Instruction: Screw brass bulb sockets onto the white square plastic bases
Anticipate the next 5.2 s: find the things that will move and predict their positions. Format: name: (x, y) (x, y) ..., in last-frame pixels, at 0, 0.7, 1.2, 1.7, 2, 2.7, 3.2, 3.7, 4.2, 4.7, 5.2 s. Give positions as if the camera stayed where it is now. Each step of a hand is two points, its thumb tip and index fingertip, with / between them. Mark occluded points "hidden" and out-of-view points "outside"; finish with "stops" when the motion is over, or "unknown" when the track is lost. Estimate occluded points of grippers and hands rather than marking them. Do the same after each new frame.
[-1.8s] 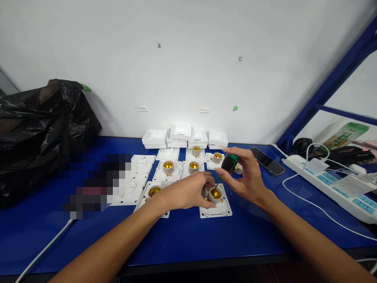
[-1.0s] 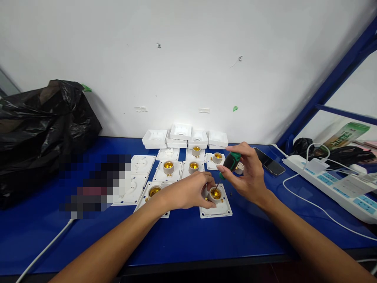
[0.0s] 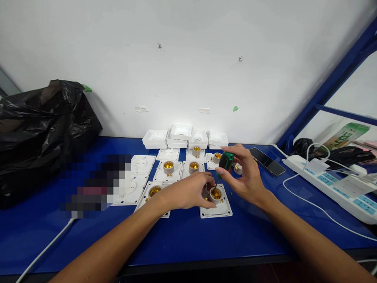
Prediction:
right hand: (218, 170)/(221, 151) (221, 167)/(220, 148) (227, 163)/(221, 145) (221, 168)/(223, 150) (224, 165)/(223, 150) (224, 165)/(222, 149) (223, 167)/(224, 150) (222, 168)/(226, 152) (221, 167)/(221, 147) (223, 167)/(220, 149) (219, 168)/(221, 149)

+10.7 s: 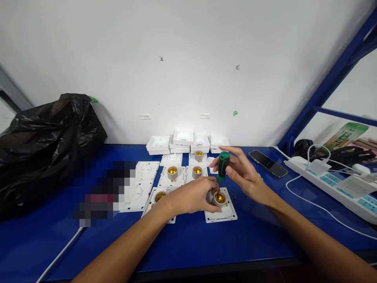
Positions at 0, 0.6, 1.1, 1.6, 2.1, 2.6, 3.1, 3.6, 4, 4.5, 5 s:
green and black screwdriver: (223, 166) (225, 167) (238, 154) (230, 160) (228, 163) (241, 155) (247, 150) (247, 149) (246, 150) (245, 151) (245, 160)
small dark screw: hidden hidden (235, 197) (235, 197) (235, 195) (233, 195) (227, 184) (225, 183) (224, 184) (222, 186) (221, 188)
left hand: (224, 214)/(218, 199) (224, 215)/(218, 199) (224, 216)/(218, 200) (225, 215)/(218, 199) (224, 215)/(219, 199) (233, 215)/(227, 191) (231, 191)/(229, 187) (229, 188)/(227, 189) (227, 190)/(222, 192) (225, 191)/(220, 192) (220, 191)/(218, 193)
right hand: (226, 169)/(219, 150) (225, 176)/(222, 157) (235, 151)/(236, 137) (225, 163)/(220, 150) (224, 165)/(219, 152) (239, 149)/(239, 137) (251, 142)/(251, 132) (251, 142)/(252, 132) (250, 144)/(251, 133) (248, 146)/(250, 134) (244, 164)/(254, 144)

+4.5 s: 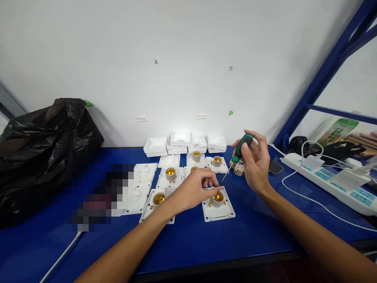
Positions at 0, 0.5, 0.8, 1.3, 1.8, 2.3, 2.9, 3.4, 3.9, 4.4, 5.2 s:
green and black screwdriver: (240, 149) (240, 158) (238, 166) (243, 156) (234, 162) (231, 164) (231, 166) (229, 168) (228, 169) (228, 170) (226, 172)
small dark screw: (220, 185) (218, 187) (218, 186) (220, 187) (221, 196) hidden hidden hidden hidden hidden hidden
left hand: (222, 190)/(218, 192) (218, 190)/(216, 192) (216, 190)/(216, 194) (225, 194)/(216, 189) (227, 214)/(216, 196) (224, 214)/(221, 198) (225, 220)/(221, 201) (230, 218)/(216, 201) (230, 217)/(216, 199) (232, 218)/(218, 200) (232, 218)/(223, 199)
right hand: (243, 145)/(244, 133) (239, 162)/(247, 142) (233, 173)/(247, 154) (242, 157)/(248, 139) (231, 164)/(233, 146) (228, 168)/(231, 148) (228, 169)/(229, 150) (225, 171)/(226, 152) (224, 173)/(226, 154) (224, 174)/(224, 154) (222, 176)/(223, 157)

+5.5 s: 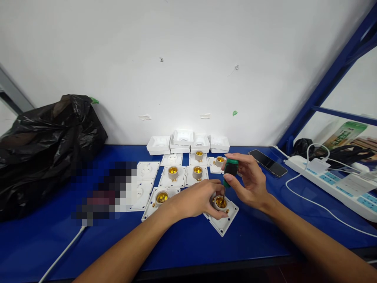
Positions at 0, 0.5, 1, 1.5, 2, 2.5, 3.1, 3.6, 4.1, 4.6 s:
green and black screwdriver: (230, 172) (235, 173) (233, 174) (233, 173) (233, 171) (239, 172) (232, 172) (232, 171) (231, 171) (237, 173)
right hand: (224, 177)/(227, 157) (222, 177)/(234, 159) (223, 180)/(228, 161) (223, 175)/(229, 158) (228, 170)/(228, 157) (229, 168)/(235, 158) (237, 167)/(229, 156) (238, 167)/(231, 156) (237, 167)/(230, 157) (230, 170)/(239, 160)

